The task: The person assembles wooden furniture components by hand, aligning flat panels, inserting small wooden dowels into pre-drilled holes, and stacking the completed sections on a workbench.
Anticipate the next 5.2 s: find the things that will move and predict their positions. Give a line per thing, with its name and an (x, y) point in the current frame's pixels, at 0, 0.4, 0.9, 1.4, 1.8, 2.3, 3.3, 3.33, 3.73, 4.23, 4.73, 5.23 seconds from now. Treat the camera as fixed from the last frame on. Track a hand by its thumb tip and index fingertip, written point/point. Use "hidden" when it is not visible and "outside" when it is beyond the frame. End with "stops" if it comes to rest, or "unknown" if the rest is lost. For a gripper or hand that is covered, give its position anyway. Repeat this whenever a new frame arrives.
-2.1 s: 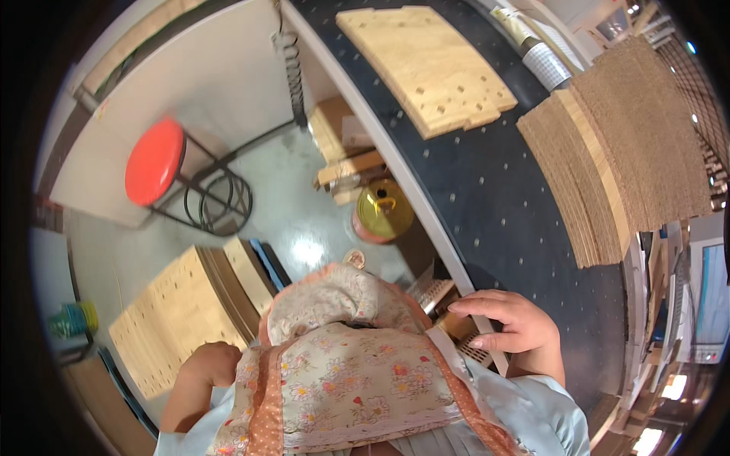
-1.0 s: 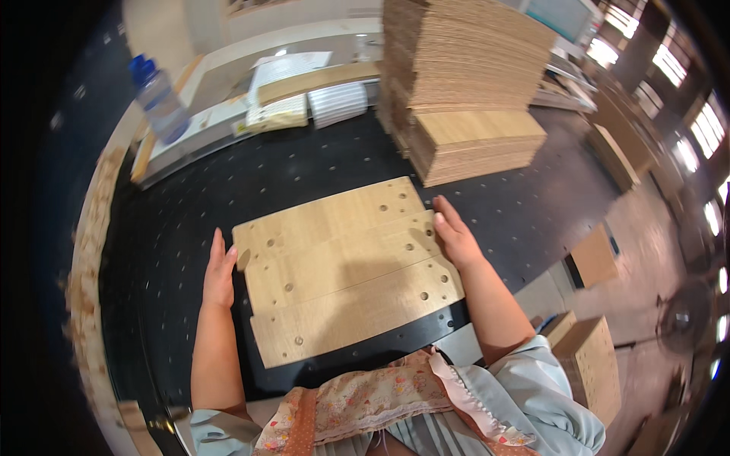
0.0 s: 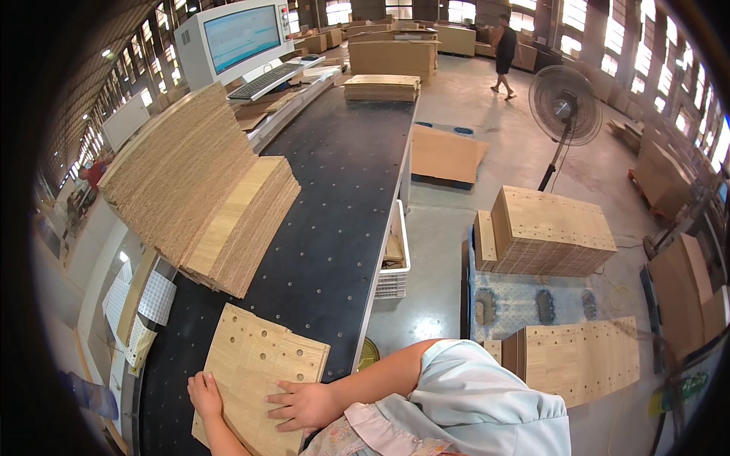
plain wooden plank: hidden hidden hidden (233, 219) (236, 215) (251, 209) (172, 450) (174, 453) outside outside outside outside
plain wooden plank: (234, 211) (234, 211) (234, 211) (236, 211) (240, 206) (251, 201) (165, 435) (170, 437) (180, 425) (177, 414) (186, 426) (186, 431)
drilled wooden board: (228, 370) (226, 378) (227, 374) (231, 377) (229, 375) (230, 373) (209, 390) stops
drilled wooden board: (262, 382) (259, 394) (246, 394) stops
drilled wooden board: (299, 388) (295, 397) (284, 415) stops
left hand: (207, 375)/(203, 376) (214, 382)/(205, 379) (220, 380)/(212, 379) (221, 380)/(214, 381) (220, 379)/(212, 380) (221, 381)/(211, 378) outside/(183, 413) outside/(184, 419) outside/(190, 453) outside/(190, 451) outside/(191, 448) outside/(191, 449)
right hand: (311, 437)/(281, 429) (307, 431)/(289, 431) (225, 286)/(215, 252) (230, 267)/(223, 246) (231, 257)/(224, 231) (238, 229)/(242, 231) outside/(210, 419) outside/(210, 422) (229, 424)/(212, 443) (236, 421)/(215, 440) (229, 429)/(221, 446) (223, 436)/(214, 440)

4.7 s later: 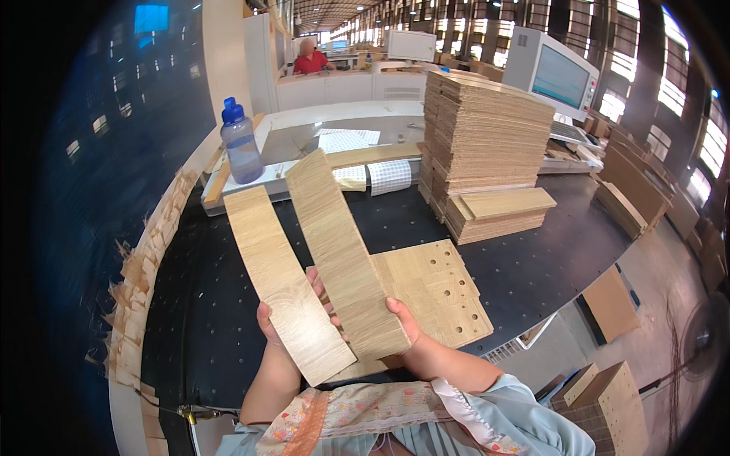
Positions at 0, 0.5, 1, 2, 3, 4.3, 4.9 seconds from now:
plain wooden plank: (283, 285) (275, 283) (277, 289) (275, 291) (275, 284) (269, 282) (284, 268)
plain wooden plank: (342, 256) (328, 256) (324, 256) (323, 257) (327, 251) (329, 249) (350, 234)
left hand: (261, 305)/(318, 269) (265, 304)/(311, 269) (244, 301)/(306, 277) (249, 300)/(305, 278) (250, 304)/(310, 276) (235, 298)/(309, 262) (243, 266)/(324, 240)
right hand: (389, 296)/(345, 296) (370, 293)/(337, 287) (372, 298)/(335, 291) (369, 298)/(334, 290) (381, 299)/(340, 296) (388, 283)/(334, 279) (408, 264)/(350, 254)

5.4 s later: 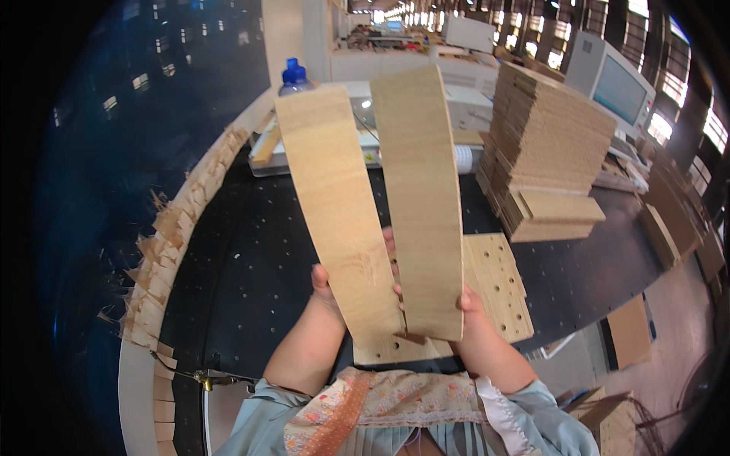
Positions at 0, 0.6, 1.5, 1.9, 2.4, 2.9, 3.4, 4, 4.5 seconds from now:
plain wooden plank: (340, 211) (330, 221) (334, 233) (337, 231) (338, 229) (337, 218) (464, 196) (463, 214) (455, 216)
plain wooden plank: (424, 203) (345, 207) (335, 225) (340, 226) (342, 225) (347, 212) (459, 193) (462, 211) (455, 213)
left hand: (310, 270)/(393, 232) (352, 275)/(386, 219) (298, 246)/(361, 208) (293, 227)/(347, 190) (295, 225)/(355, 192) (323, 216)/(358, 191) (428, 241)/(416, 193) (382, 220)/(421, 208) (374, 188)/(418, 192)
right hand: (464, 298)/(413, 262) (390, 326)/(399, 274) (411, 308)/(390, 293) (409, 323)/(389, 301) (410, 317)/(412, 311) (445, 275)/(467, 230) (457, 297)/(411, 246) (489, 298)/(416, 259) (495, 281)/(414, 249)

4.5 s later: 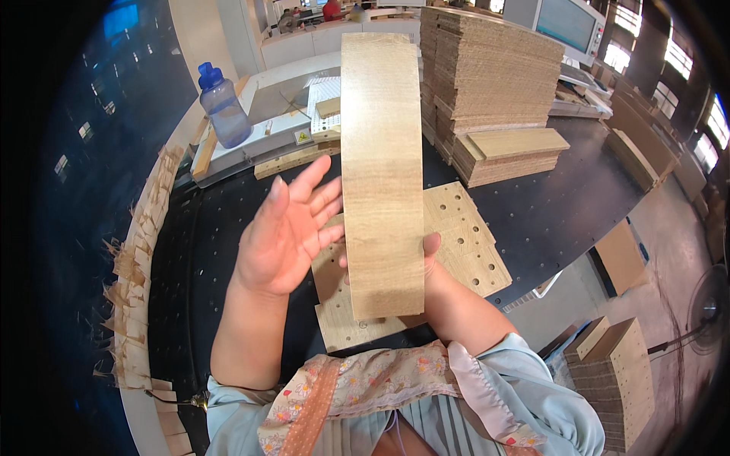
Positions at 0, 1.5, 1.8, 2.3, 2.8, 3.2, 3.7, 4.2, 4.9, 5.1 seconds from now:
plain wooden plank: (383, 177) (206, 212) (214, 218) (221, 215) (241, 195) (237, 199) (220, 196) (224, 185) (230, 185) (230, 186)
plain wooden plank: (382, 173) (197, 212) (205, 217) (211, 214) (235, 189) (230, 190) (216, 188) (221, 181) (228, 182) (229, 183)
drilled wooden board: (473, 277) (473, 277) (473, 277) (473, 277) (473, 277) (473, 277) (473, 277) (473, 277) (415, 308) (409, 313)
drilled wooden board: (299, 160) (313, 158) (313, 161) (289, 174) (352, 200) (368, 197) stops
left hand: (268, 174)/(332, 161) (239, 276)/(187, 235) (242, 275)/(189, 241) (242, 276)/(195, 233) (255, 226)/(243, 184) (243, 214)/(249, 181) (249, 186)/(244, 186) (244, 174)/(240, 180) (244, 169)/(246, 178) (236, 168)/(242, 173)
right hand: (445, 238)/(350, 222) (369, 156)/(379, 145) (373, 155)/(380, 144) (332, 187)/(324, 154) (391, 195)/(384, 156) (460, 230)/(464, 196) (540, 271)/(550, 267) (540, 283)/(550, 280) (533, 283)/(542, 281) (527, 283)/(538, 282)

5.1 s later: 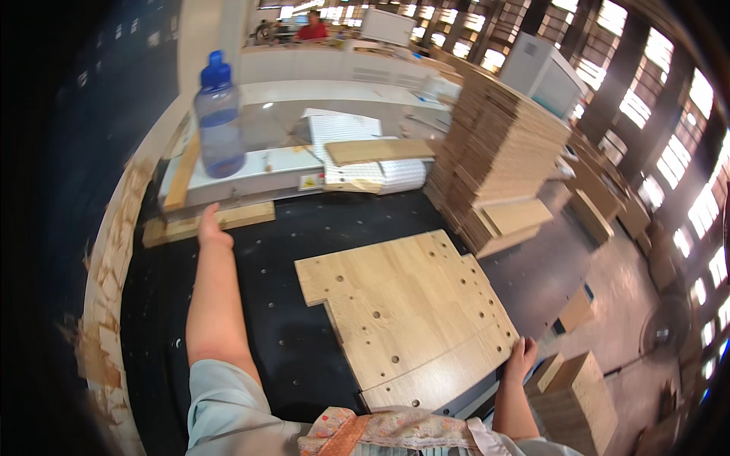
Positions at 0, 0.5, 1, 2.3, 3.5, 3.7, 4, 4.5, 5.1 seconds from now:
plain wooden plank: (210, 225) (217, 252) stops
plain wooden plank: (210, 220) (216, 246) stops
drilled wooden board: (405, 301) (405, 301) (405, 301) (433, 331) (448, 365) (441, 343) (425, 297) (434, 297) (440, 310)
drilled wooden board: (424, 344) (424, 344) (424, 344) (449, 340) (461, 370) (455, 347) (438, 292) (449, 292) (452, 301)
drilled wooden board: (439, 382) (454, 374) (454, 374) (454, 374) (452, 378) (442, 351) (423, 283) (433, 283) (434, 287)
drilled wooden board: (379, 263) (379, 263) (369, 252) (427, 319) (439, 357) (431, 336) (419, 307) (427, 311) (432, 327)
left hand: (215, 200)/(218, 205) (285, 271)/(268, 250) (301, 276)/(284, 261) (339, 366)/(321, 340) (369, 414)/(355, 387) (350, 386)/(333, 360) (332, 347)/(303, 323) (405, 353)/(404, 296) (408, 360)/(401, 293)
right hand: (521, 340)/(527, 337) (518, 330)/(530, 322) (430, 249)/(437, 236) (489, 303)/(491, 284) (506, 335)/(503, 320) (499, 316)/(501, 293) (483, 291)/(490, 262) (448, 317)/(449, 274) (459, 320)/(450, 299)

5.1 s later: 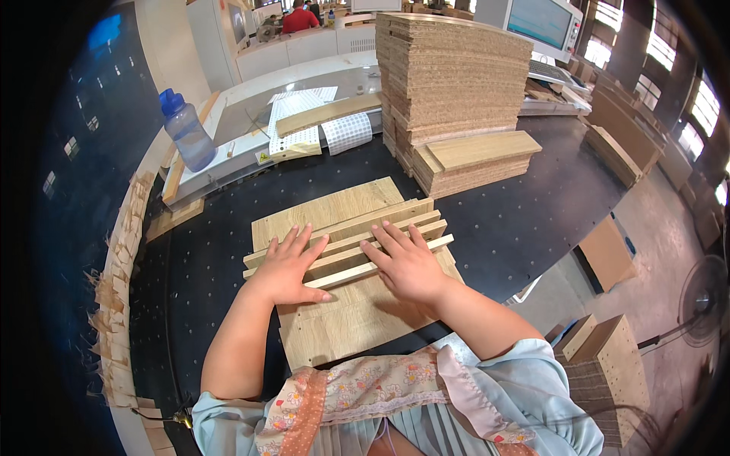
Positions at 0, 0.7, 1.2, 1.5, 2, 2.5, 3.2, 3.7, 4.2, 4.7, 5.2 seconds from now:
drilled wooden board: (354, 253) (356, 261) (354, 277) (355, 281) (353, 274) (358, 286) (357, 282) (360, 286) (360, 282) (355, 269) (359, 259)
drilled wooden board: (348, 241) (350, 243) (351, 249) (356, 255) (354, 256) (355, 254) (352, 249) (348, 259) (342, 263) (343, 244) (349, 244)
drilled wooden board: (342, 229) (342, 229) (344, 233) (346, 237) (342, 234) (338, 236) (336, 234) (332, 242) (337, 244) (335, 230) (337, 231)
drilled wooden board: (356, 272) (361, 287) (357, 299) (356, 302) (355, 297) (360, 307) (361, 307) (360, 314) (365, 307) (356, 288) (358, 277)
left hand: (327, 303)/(322, 238) (325, 303)/(325, 266) (323, 281)/(321, 277) (303, 283)/(335, 276) (319, 278)/(318, 267) (306, 279)/(314, 266) (308, 279)/(311, 269) (304, 285)/(308, 274) (311, 279)/(317, 269) (304, 267)/(315, 261) (311, 282)/(314, 266)
right hand: (385, 265)/(366, 242) (397, 276)/(388, 269) (403, 283)/(402, 279) (403, 293)/(400, 281) (400, 289)/(394, 276) (401, 295)/(399, 291) (405, 298)/(403, 295) (413, 303)/(410, 299) (418, 297)/(413, 289) (394, 282)/(396, 268) (383, 278)/(384, 266)

